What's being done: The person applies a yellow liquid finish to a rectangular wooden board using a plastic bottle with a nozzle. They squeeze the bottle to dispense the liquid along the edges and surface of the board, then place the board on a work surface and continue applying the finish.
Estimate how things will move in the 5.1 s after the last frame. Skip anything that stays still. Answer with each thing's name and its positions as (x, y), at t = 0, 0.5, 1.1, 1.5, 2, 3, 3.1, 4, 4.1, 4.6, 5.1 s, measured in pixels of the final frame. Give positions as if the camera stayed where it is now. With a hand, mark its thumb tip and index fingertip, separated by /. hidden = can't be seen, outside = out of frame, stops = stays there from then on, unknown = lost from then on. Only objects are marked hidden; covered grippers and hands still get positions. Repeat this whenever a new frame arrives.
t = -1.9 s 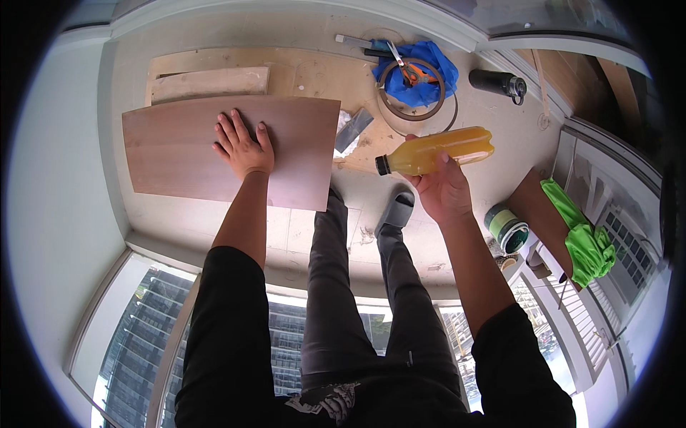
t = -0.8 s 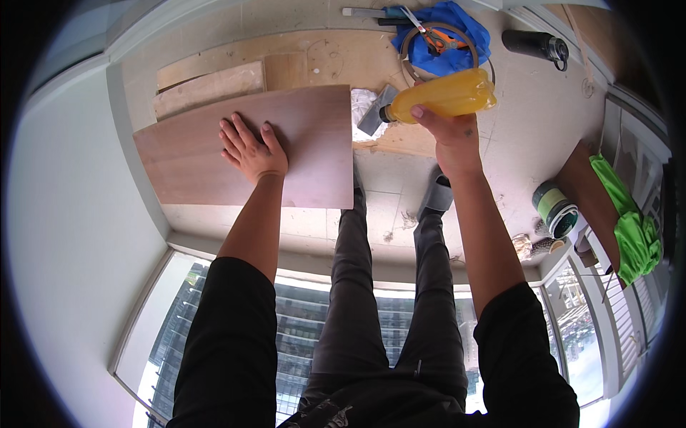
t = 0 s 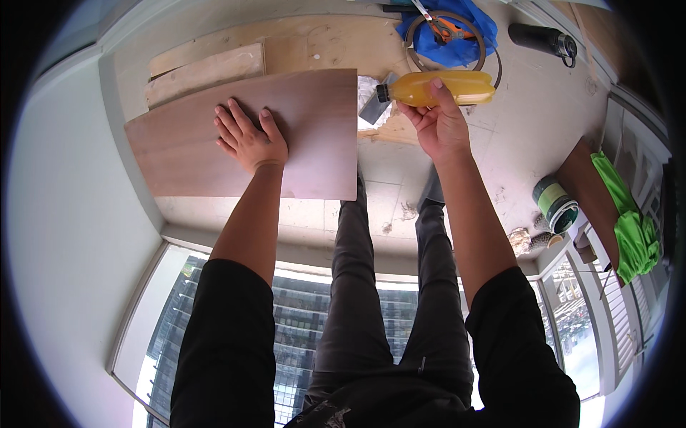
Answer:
plastic bottle of yellow liquid with black cap: (438, 89) (427, 82) (416, 82) (415, 88) (418, 78) (416, 83) (415, 86) (414, 85) (415, 93) (418, 87) (413, 105)
right hand: (436, 80)/(427, 75) (431, 70)/(416, 69) (420, 71)/(407, 69) (415, 80)/(406, 75) (410, 71)/(407, 66) (407, 74)/(404, 73) (407, 75)/(404, 73) (407, 74)/(402, 73) (408, 82)/(402, 80) (409, 77)/(403, 74) (407, 95)/(402, 91)

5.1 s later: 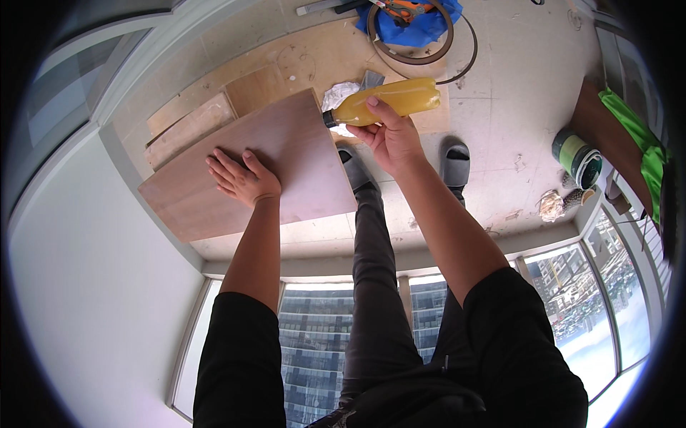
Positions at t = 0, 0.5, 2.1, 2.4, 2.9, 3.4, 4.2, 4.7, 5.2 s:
plastic bottle of yellow liquid with black cap: (384, 102) (389, 91) (383, 95) (384, 95) (390, 112) (386, 115) (387, 118) (389, 120) (385, 102)
right hand: (372, 95)/(371, 90) (387, 79)/(376, 82) (371, 94)/(370, 87) (372, 90)/(371, 84) (382, 105)/(376, 101) (376, 109)/(374, 105) (388, 107)/(374, 108) (381, 115)/(376, 109) (375, 99)/(372, 95)

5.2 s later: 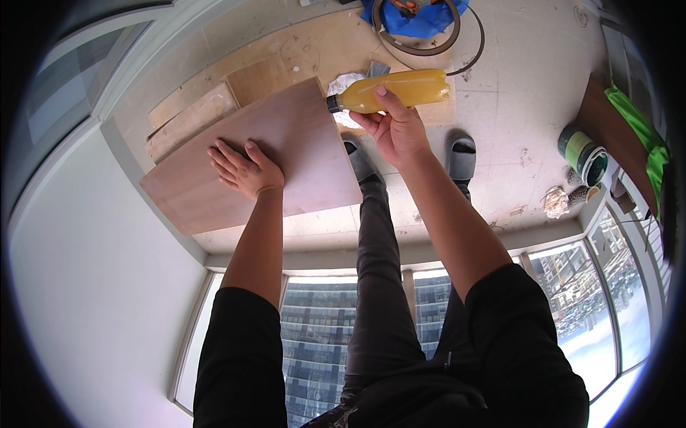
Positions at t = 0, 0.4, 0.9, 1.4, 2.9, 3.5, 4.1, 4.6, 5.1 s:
plastic bottle of yellow liquid with black cap: (391, 92) (391, 92) (386, 73) (394, 108) (400, 128) (395, 109) (397, 115) (401, 136) (395, 119)
right hand: (381, 89)/(377, 85) (379, 87)/(377, 83) (373, 66)/(374, 60) (384, 103)/(382, 99) (389, 122)/(386, 116) (384, 104)/(382, 98) (388, 112)/(385, 106) (391, 132)/(387, 126) (386, 113)/(384, 110)

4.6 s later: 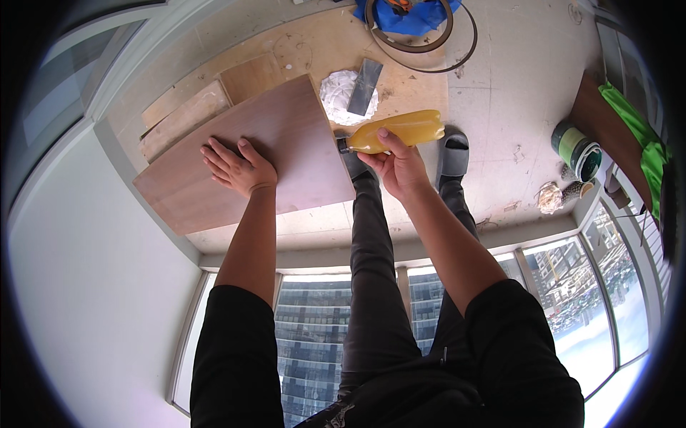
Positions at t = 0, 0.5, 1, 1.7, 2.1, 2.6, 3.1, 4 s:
plastic bottle of yellow liquid with black cap: (393, 132) (388, 115) (376, 61) (381, 85) (399, 143) (396, 140) (395, 141) (394, 134)
right hand: (383, 128)/(380, 122) (379, 109)/(377, 106) (364, 53)/(364, 53) (370, 80)/(369, 77) (390, 138)/(388, 132) (396, 133)/(384, 129) (392, 134)/(385, 128) (385, 131)/(382, 120)

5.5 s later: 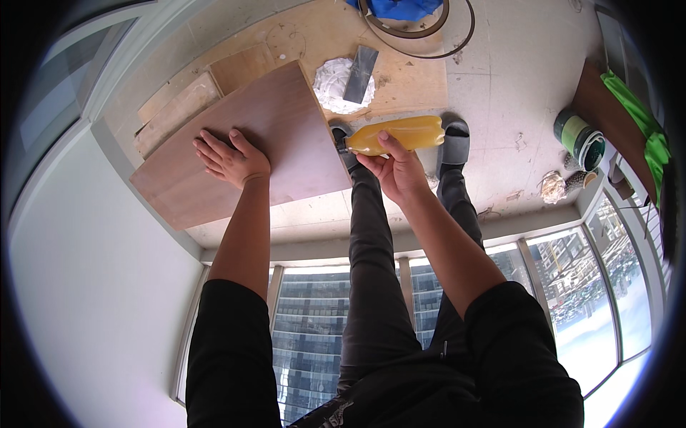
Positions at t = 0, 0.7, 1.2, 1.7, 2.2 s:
plastic bottle of yellow liquid with black cap: (392, 136) (387, 112) (369, 44) (388, 114) (401, 143)
right hand: (383, 131)/(381, 124) (376, 106)/(374, 102) (352, 37)/(352, 36) (376, 110)/(374, 106) (398, 136)/(389, 133)

